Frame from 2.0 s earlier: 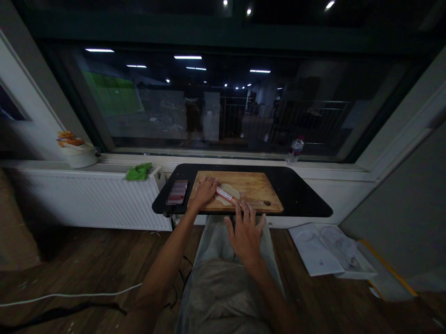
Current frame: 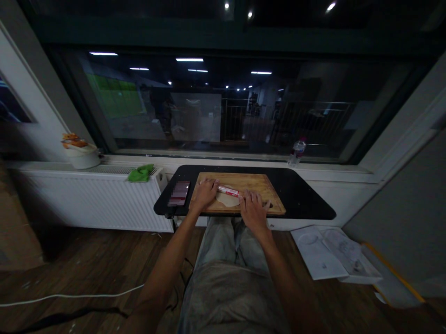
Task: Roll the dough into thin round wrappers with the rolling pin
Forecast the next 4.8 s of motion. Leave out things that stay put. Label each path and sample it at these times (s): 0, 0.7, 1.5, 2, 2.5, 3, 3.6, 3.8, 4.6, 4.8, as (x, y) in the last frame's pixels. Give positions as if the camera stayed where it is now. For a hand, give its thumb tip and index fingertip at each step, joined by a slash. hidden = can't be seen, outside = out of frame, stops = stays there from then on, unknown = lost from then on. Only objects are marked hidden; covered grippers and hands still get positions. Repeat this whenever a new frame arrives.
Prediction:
right hand: (241, 196)/(243, 189) (236, 210)/(241, 196) (242, 186)/(242, 184) (244, 189)/(242, 189) (243, 206)/(243, 194) (238, 217)/(239, 202) (236, 221)/(236, 206) (235, 221)/(237, 204) (241, 198)/(243, 190) (242, 193)/(243, 188)

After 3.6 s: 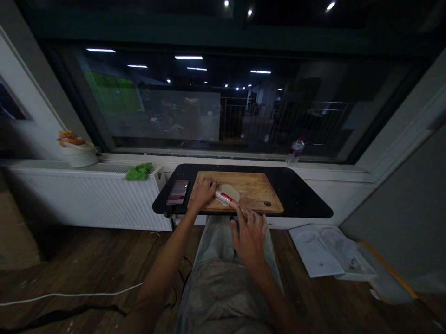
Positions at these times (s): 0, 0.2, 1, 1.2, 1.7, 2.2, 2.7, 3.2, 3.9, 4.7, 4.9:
wooden rolling pin with red and white label: (229, 200) (229, 199) (230, 194) (230, 191) (230, 188) (229, 185) (231, 188) (230, 194) (228, 200) stops
right hand: (234, 220)/(235, 205) (234, 220)/(236, 203) (240, 197)/(242, 189) (241, 192)/(242, 187) (241, 184)/(241, 185) (242, 178)/(241, 182) (245, 184)/(243, 187) (245, 202)/(243, 192) (239, 219)/(235, 207) (236, 213)/(232, 201) (234, 204)/(234, 196)

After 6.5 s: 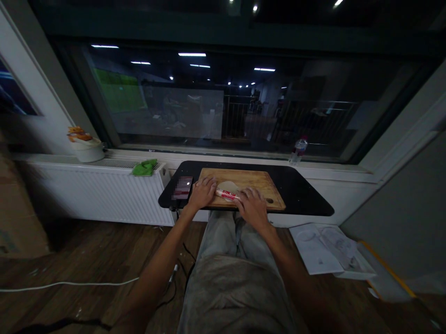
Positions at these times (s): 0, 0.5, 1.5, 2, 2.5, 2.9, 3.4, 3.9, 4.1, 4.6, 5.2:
wooden rolling pin with red and white label: (229, 196) (238, 173) (235, 185) (234, 183) (236, 186) (235, 191) (234, 195) (233, 199) (234, 199) (233, 197) (233, 194)
flat round piece of dough: (228, 189) (232, 191) (237, 192) stops
left hand: (214, 185)/(216, 180) (228, 192)/(222, 179) (223, 176)/(225, 176) (224, 181)/(225, 175) (224, 184)/(225, 179) (222, 186)/(225, 182) (223, 193)/(223, 186) (220, 197)/(223, 190) (220, 199)/(222, 194) (220, 196)/(222, 192) (226, 198)/(224, 187)
right hand: (235, 198)/(236, 191) (249, 184)/(248, 180) (247, 183)/(246, 184) (245, 179)/(239, 180) (245, 185)/(241, 181) (245, 186)/(245, 182) (244, 197)/(244, 188) (246, 202)/(242, 193) (246, 202)/(242, 195) (245, 200)/(240, 192) (242, 193)/(238, 185)

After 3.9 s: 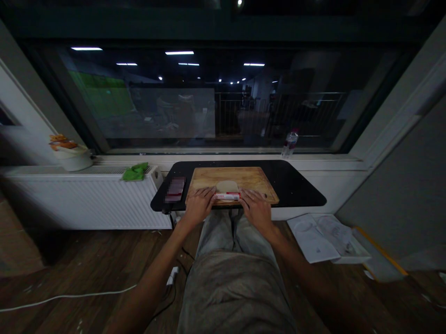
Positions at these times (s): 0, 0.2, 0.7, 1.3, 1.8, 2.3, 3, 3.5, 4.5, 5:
wooden rolling pin with red and white label: (228, 197) (228, 197) (228, 195) (228, 192) (228, 192) (227, 190) (227, 187) (227, 187) (240, 172) (237, 173)
flat round piece of dough: (227, 189) (227, 189) (227, 189) (227, 189) (227, 189) (227, 189) (227, 189) (227, 189) (237, 187) (234, 186)
left hand: (215, 196)/(217, 189) (214, 198)/(217, 192) (214, 196)/(216, 190) (220, 197)/(219, 185) (217, 195)/(219, 190) (218, 192)/(219, 188) (218, 189)/(218, 185) (217, 189)/(218, 184) (239, 197)/(246, 182) (230, 195)/(239, 185)
right hand: (240, 198)/(237, 190) (241, 199)/(236, 192) (239, 197)/(235, 189) (236, 190)/(232, 183) (237, 195)/(231, 187) (237, 193)/(231, 185) (237, 187)/(229, 183) (236, 188)/(231, 182) (247, 177)/(244, 172) (247, 178)/(241, 173)

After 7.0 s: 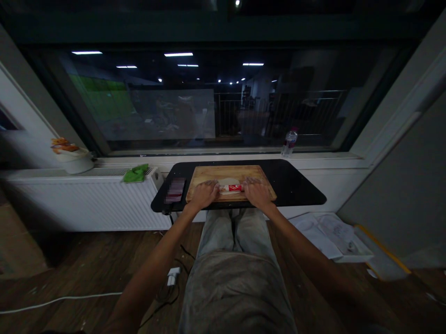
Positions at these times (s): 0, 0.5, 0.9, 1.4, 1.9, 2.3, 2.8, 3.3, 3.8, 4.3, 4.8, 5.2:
left hand: (217, 184)/(218, 185) (218, 183)/(218, 184) (219, 180)/(218, 182) (218, 179)/(218, 179) (220, 185)/(218, 185) (220, 187)/(219, 187) (219, 182)/(219, 184) (221, 179)/(220, 183) (224, 176)/(222, 176) (222, 182)/(221, 184) (222, 189)/(223, 185) (221, 188)/(223, 185)
right hand: (244, 182)/(244, 180) (245, 187)/(248, 180) (245, 185)/(248, 181) (244, 177)/(243, 174) (244, 177)/(241, 176) (248, 180)/(248, 181) (250, 185)/(250, 186) (250, 188)/(250, 191) (250, 183)/(250, 186) (249, 179)/(245, 176) (248, 176)/(245, 176) (252, 180)/(251, 181)

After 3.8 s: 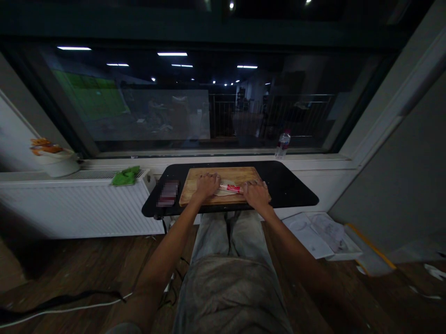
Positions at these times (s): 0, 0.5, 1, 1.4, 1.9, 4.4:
left hand: (218, 177)/(217, 178) (216, 184)/(216, 186) (217, 191)/(217, 186) (216, 190)/(217, 187) (216, 183)/(216, 184) (209, 181)/(208, 182)
right hand: (245, 184)/(245, 187) (243, 180)/(240, 177) (243, 178)/(239, 177) (247, 182)/(246, 182) (249, 189)/(249, 190) (241, 178)/(241, 179)

